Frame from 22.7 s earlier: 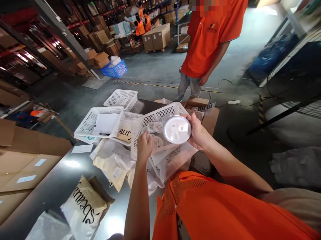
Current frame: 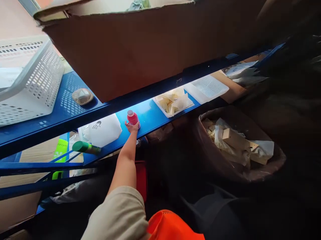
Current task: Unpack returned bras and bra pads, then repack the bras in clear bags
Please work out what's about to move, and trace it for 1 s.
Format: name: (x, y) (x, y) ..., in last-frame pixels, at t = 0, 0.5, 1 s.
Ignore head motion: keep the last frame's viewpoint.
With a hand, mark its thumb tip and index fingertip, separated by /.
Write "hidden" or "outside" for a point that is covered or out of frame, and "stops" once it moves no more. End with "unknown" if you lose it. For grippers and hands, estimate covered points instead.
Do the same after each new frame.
pink drink bottle with white cap: (132, 119) (134, 120) (163, 150)
left hand: (135, 121)/(130, 120) (135, 120)/(132, 119) (166, 156)/(163, 142)

